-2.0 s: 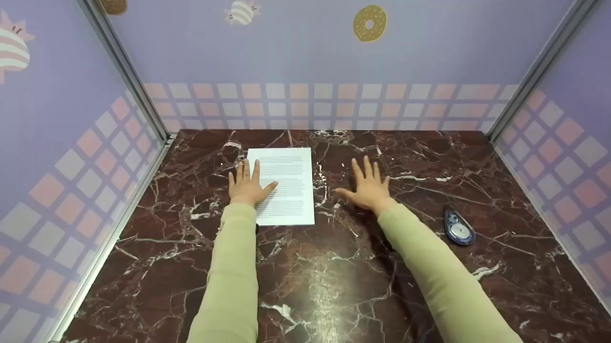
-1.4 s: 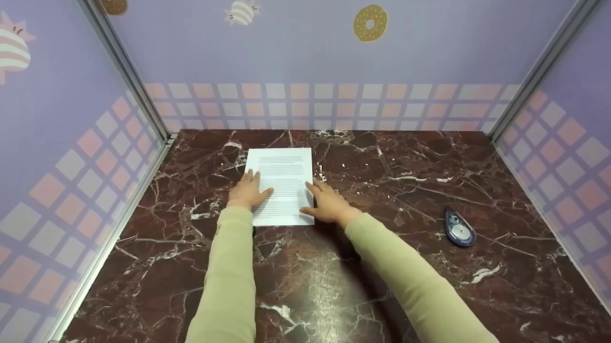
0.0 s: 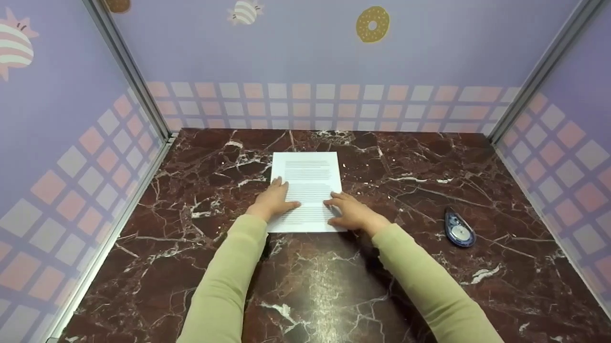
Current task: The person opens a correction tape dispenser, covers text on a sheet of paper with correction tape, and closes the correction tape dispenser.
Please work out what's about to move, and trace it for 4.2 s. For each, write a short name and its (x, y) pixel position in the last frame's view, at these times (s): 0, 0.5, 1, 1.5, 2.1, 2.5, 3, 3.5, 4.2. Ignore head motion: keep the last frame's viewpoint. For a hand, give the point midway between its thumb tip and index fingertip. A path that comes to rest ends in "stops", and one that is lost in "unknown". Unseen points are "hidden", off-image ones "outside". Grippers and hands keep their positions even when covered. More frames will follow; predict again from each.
printed white paper sheet: (306, 191) (328, 199) (343, 207) (346, 209) stops
left hand: (290, 189) (308, 205) (315, 222) (318, 226) stops
right hand: (324, 208) (350, 218) (366, 228) (369, 232) (371, 233) (370, 233) (383, 216) (438, 202) (451, 220)

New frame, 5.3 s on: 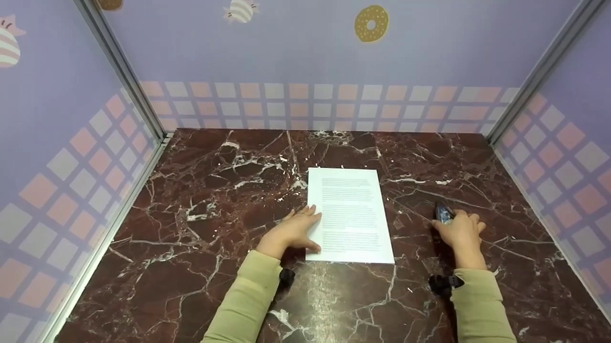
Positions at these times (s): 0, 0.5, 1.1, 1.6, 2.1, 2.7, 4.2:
blue correction tape dispenser: (446, 216) (408, 197) (368, 194) (357, 205) (359, 205) stops
small dark dispenser cap: (440, 207) (401, 186) (353, 184) (339, 199) stops
left hand: (318, 226) (332, 195) (337, 188) (340, 193) stops
right hand: (439, 212) (403, 191) (361, 190) (348, 200) stops

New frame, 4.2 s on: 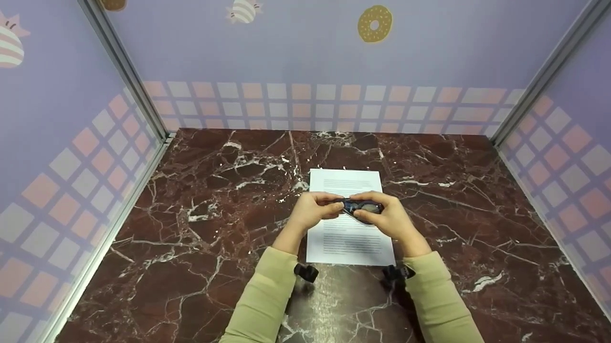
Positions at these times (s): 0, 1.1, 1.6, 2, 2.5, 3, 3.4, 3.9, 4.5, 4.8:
blue correction tape dispenser: (364, 208) (384, 201) (378, 202) (376, 202) (374, 203) (373, 203) (373, 204) (371, 205) (366, 209) (362, 211)
small dark dispenser cap: (341, 202) (309, 187) (307, 190) (293, 191) (283, 195) (281, 202) stops
left hand: (340, 199) (311, 181) (303, 182) (295, 186) (287, 190) (282, 199) (280, 199) (278, 197) (314, 199) (318, 213)
right hand: (349, 202) (368, 192) (367, 194) (365, 195) (362, 196) (361, 197) (360, 198) (360, 199) (354, 203) (351, 206)

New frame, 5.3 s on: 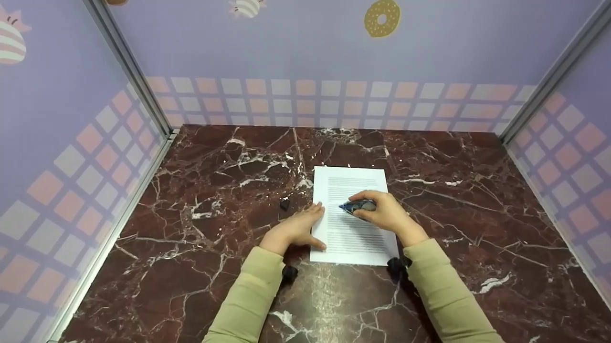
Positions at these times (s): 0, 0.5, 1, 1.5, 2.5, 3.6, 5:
blue correction tape dispenser: (360, 206) (345, 205) (341, 206) (340, 207) (341, 207) (344, 207) (348, 207)
right hand: (348, 203) (336, 203) (333, 205) (333, 206) (334, 207) (339, 207) (343, 208)

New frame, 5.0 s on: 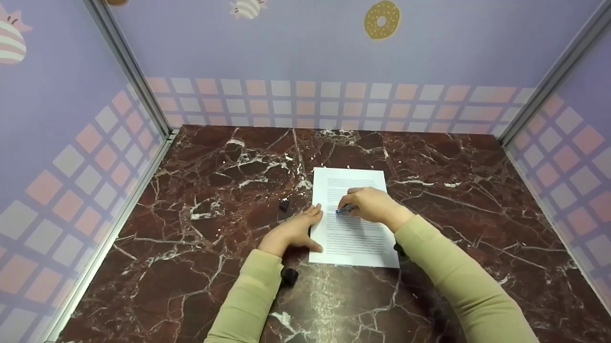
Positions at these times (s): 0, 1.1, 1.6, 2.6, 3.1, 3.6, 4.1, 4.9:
blue correction tape dispenser: (347, 208) (352, 208) (353, 208) (355, 207) (356, 207) stops
right hand: (342, 209) (345, 209) (348, 209) (350, 209) (351, 209) (353, 208) stops

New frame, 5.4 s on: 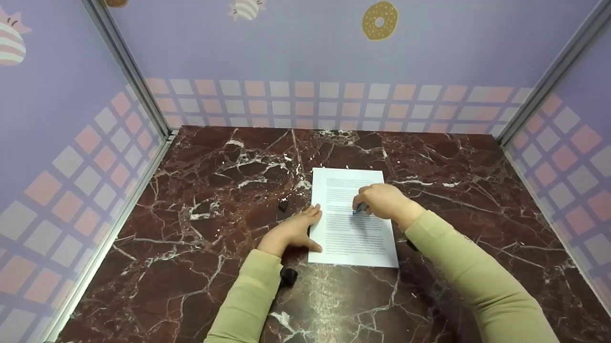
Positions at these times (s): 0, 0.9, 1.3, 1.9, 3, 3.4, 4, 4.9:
blue correction tape dispenser: (362, 207) (367, 207) (369, 207) (371, 207) (376, 207) (378, 207) (381, 208) (384, 207)
right hand: (358, 208) (362, 208) (364, 208) (368, 208) (373, 208) (375, 208) (377, 208) (381, 209)

